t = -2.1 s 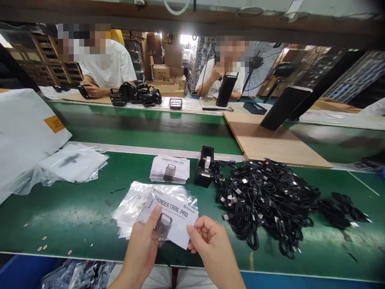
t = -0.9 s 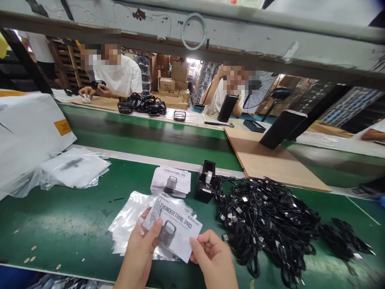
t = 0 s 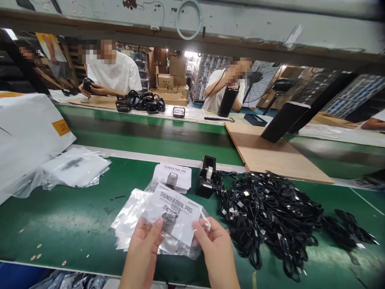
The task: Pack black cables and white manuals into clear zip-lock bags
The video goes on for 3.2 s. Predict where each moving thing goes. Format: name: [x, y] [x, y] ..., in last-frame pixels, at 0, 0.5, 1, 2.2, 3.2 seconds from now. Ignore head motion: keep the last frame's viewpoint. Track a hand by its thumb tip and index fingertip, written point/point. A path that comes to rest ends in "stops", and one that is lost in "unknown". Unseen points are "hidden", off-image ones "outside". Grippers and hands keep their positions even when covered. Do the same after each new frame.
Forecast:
white Thundertrail Pro manual: [172, 214] [165, 219] [170, 221] [153, 213] [163, 215]
clear zip-lock bag: [174, 222] [171, 226] [175, 232] [162, 220] [159, 219]
left hand: [172, 220]/[163, 208] [182, 230]/[182, 227] [156, 215]/[159, 210] [135, 205]/[132, 204] [134, 215]/[127, 206]
right hand: [188, 222]/[191, 232] [185, 228]/[183, 239] [187, 227]/[189, 232] [198, 224]/[195, 219] [187, 237]/[185, 242]

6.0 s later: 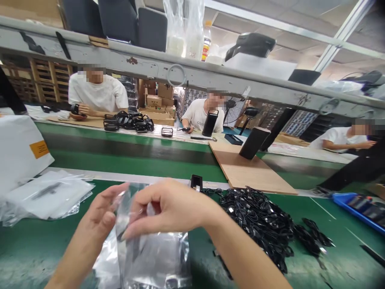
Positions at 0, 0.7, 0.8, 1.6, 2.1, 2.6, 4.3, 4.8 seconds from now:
white Thundertrail Pro manual: [155, 255] [170, 243] [165, 236] [164, 250] [166, 252] [168, 250] [150, 250] hidden
clear zip-lock bag: [153, 241] [168, 243] [167, 235] [164, 250] [166, 251] [168, 250] [150, 250] hidden
coiled black cable: hidden [163, 252] [157, 244] [157, 255] [161, 256] [165, 260] [147, 263] hidden
right hand: [129, 234]/[137, 229] [195, 220]/[189, 205] [186, 232]/[189, 195] [179, 226]/[175, 228] [187, 229]/[174, 228] [195, 206]/[194, 209] [169, 254]/[177, 247] [199, 208]/[200, 206]

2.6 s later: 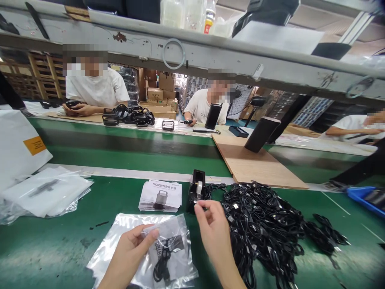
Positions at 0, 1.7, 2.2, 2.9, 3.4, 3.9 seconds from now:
white Thundertrail Pro manual: [167, 253] [147, 252] hidden hidden hidden hidden
clear zip-lock bag: [167, 253] [147, 252] hidden hidden hidden hidden
coiled black cable: [162, 264] [144, 266] hidden hidden hidden hidden
right hand: [196, 205]/[195, 208] [168, 256]/[176, 249] [200, 206]/[202, 203] [170, 203]/[168, 202] [170, 205]/[166, 206] [160, 202]/[163, 202]

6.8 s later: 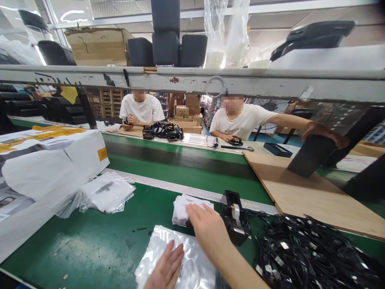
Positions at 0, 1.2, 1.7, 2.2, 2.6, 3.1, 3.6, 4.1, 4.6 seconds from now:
white Thundertrail Pro manual: [189, 209] outside [240, 288] outside outside outside outside outside outside
clear zip-lock bag: [177, 258] [183, 259] [185, 260] [185, 262] [180, 261] [186, 263] [182, 261] [182, 263] [184, 267]
left hand: [166, 264]/[182, 244] [196, 265]/[195, 277] [197, 266]/[195, 282] [198, 262]/[197, 276] [198, 266]/[199, 277] [206, 281]/[203, 288] [198, 270]/[197, 270] [194, 272]/[198, 262] [197, 280]/[202, 268]
right hand: [194, 220]/[183, 210] outside outside outside outside outside outside outside outside

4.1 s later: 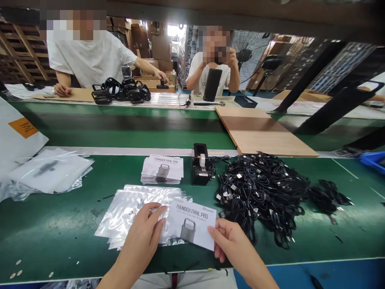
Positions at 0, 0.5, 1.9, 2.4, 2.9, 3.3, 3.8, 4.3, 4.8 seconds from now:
white Thundertrail Pro manual: [192, 223] [189, 227] [153, 210] [152, 211] [150, 213] [146, 216] [165, 266] [162, 221] [159, 221]
clear zip-lock bag: [152, 214] [154, 217] [158, 213] [157, 215] [155, 217] [152, 218] [165, 255] [167, 217] [159, 219]
coiled black cable: hidden hidden hidden [234, 154] [180, 219] [149, 212] [167, 275] [162, 226] [163, 226]
left hand: [162, 218]/[167, 209] [164, 223]/[170, 212] [175, 219]/[172, 226] [174, 218]/[173, 225] [170, 217]/[169, 221] [161, 203]/[160, 208] [141, 253]/[179, 194] [159, 204]/[165, 207] [131, 190]/[147, 174]
right hand: [205, 223]/[210, 237] [200, 231]/[207, 245] [212, 177]/[213, 189] [230, 164]/[227, 166] [183, 224]/[183, 228] [160, 233]/[156, 234] [159, 255]/[151, 277] [190, 218]/[189, 173] [193, 196]/[178, 200]

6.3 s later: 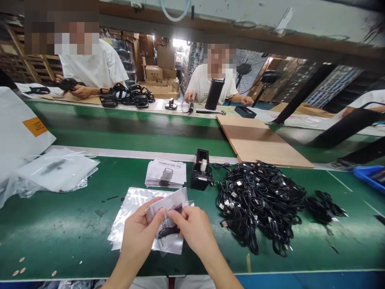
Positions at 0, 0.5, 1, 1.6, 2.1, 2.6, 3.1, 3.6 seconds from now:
white Thundertrail Pro manual: [167, 173] [163, 172] [162, 199] [216, 225] [209, 228] [203, 247] [195, 248] [182, 233]
clear zip-lock bag: [146, 220] [146, 220] [146, 220] [146, 220] [154, 217] [157, 219] stops
right hand: [170, 212]/[179, 228] [169, 179]/[168, 174] [165, 203]/[156, 199] [231, 227]/[225, 221] [225, 232]/[219, 226] [214, 248]/[208, 248] [207, 249]/[204, 252] [197, 233]/[198, 240]

